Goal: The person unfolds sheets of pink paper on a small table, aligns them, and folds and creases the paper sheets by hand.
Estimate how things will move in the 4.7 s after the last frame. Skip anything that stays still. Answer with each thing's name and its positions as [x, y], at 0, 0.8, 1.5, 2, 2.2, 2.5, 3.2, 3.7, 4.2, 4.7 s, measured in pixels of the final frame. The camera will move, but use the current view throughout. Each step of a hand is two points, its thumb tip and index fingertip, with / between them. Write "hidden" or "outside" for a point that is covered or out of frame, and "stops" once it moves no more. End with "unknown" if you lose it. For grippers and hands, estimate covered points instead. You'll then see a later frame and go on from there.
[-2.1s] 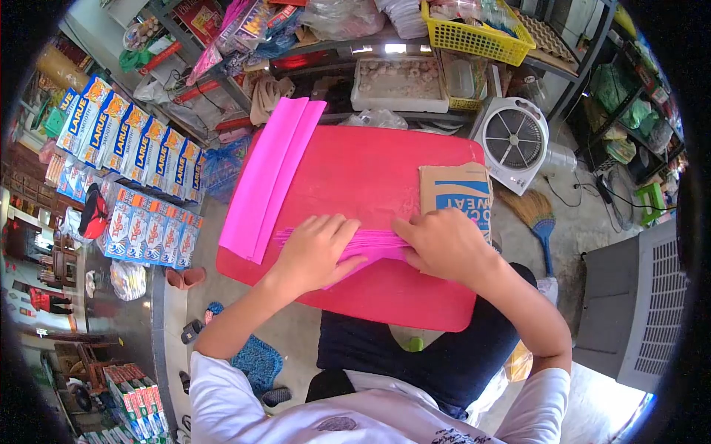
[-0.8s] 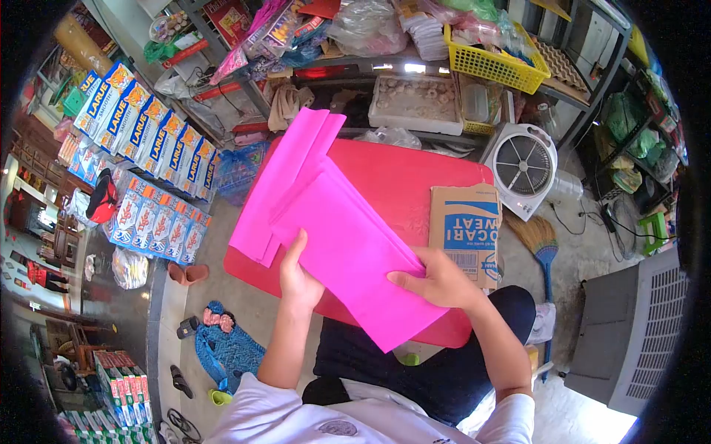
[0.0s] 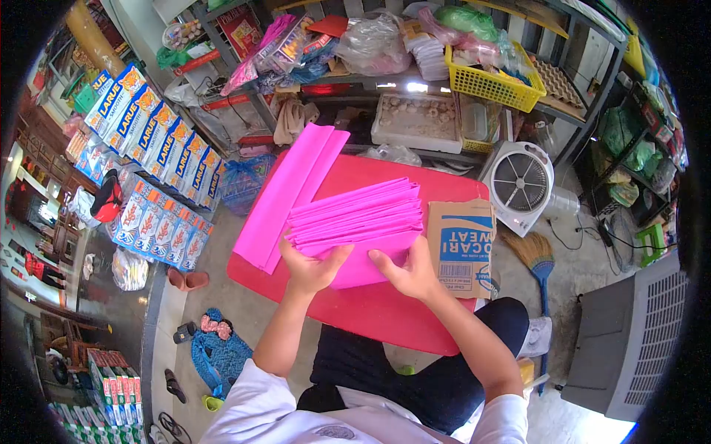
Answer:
stack of folded pink paper: [355, 228] [401, 243] [457, 243] stops
large creased pink paper sheet: [287, 191] [287, 191] [287, 191] [287, 191] [287, 191] [305, 194] [298, 202] [302, 203] [298, 201] [278, 233]
left hand: [348, 238]/[333, 217] [384, 219]/[386, 217] [447, 262]/[434, 245] [302, 227]/[275, 210] [272, 239]/[254, 226] [265, 242]/[257, 217] [244, 241]/[240, 237] [265, 244]/[252, 242] [269, 246]/[254, 234] unknown
right hand: [370, 253]/[377, 221] [418, 220]/[417, 211] [474, 222]/[486, 220] [473, 225]/[491, 192] [462, 225]/[480, 194] [455, 231]/[468, 202] [446, 237]/[462, 199] [433, 249]/[442, 213] stops

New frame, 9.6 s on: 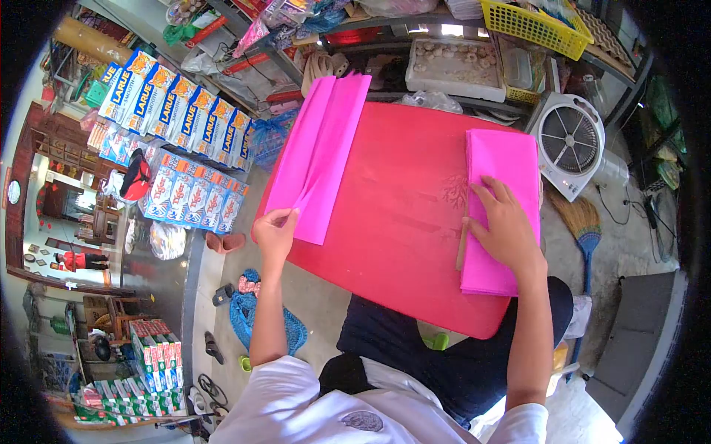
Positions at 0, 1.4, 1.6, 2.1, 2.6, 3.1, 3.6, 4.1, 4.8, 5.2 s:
large creased pink paper sheet: [322, 155] [291, 140] [277, 134] [269, 132] [270, 114] [232, 95] [202, 77] [151, 221] [327, 174] [345, 176]
left hand: [296, 211]/[293, 211] [232, 174]/[229, 179] [218, 156]/[214, 162] [183, 128]/[177, 133] [186, 75]/[176, 82] [111, 32]/[107, 48] unknown
right hand: [472, 221]/[477, 185] [471, 223]/[476, 186] [472, 221]/[477, 186] [472, 223]/[477, 187] [473, 226]/[478, 189] [471, 225]/[478, 190] [472, 225]/[479, 190] [495, 179]/[489, 155] [470, 165]/[481, 145] [506, 173]/[497, 166]

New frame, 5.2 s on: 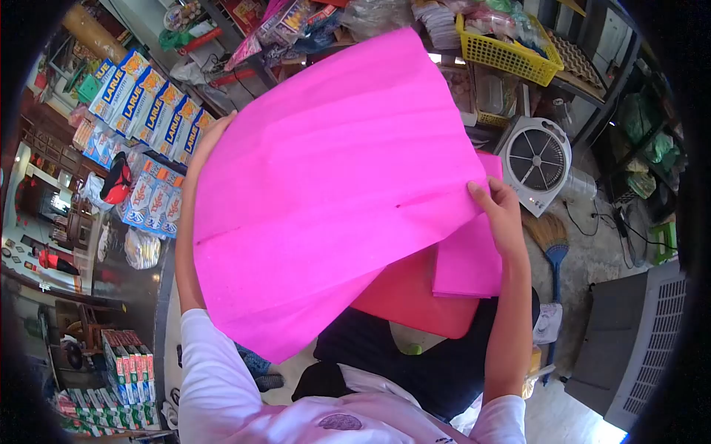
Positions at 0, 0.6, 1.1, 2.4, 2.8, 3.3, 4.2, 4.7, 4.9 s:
large creased pink paper sheet: [328, 189] [322, 221] [325, 218] [345, 245] [343, 240] [360, 223] [358, 210] [363, 223] [362, 222]
left hand: [234, 112]/[239, 122] [204, 165]/[204, 162] [239, 241]/[240, 247] [255, 212]/[262, 213] [255, 174]/[265, 174] [270, 150]/[269, 148] [334, 318]/[339, 296] [317, 315]/[323, 304] [313, 311]/[322, 300]
right hand: [470, 186]/[463, 181] [428, 188]/[426, 190] [408, 201]/[404, 203] [431, 180]/[431, 182] [437, 168]/[432, 172] [432, 141]/[432, 144] [434, 145]/[432, 125] [433, 334]/[424, 306] [440, 326]/[431, 307]

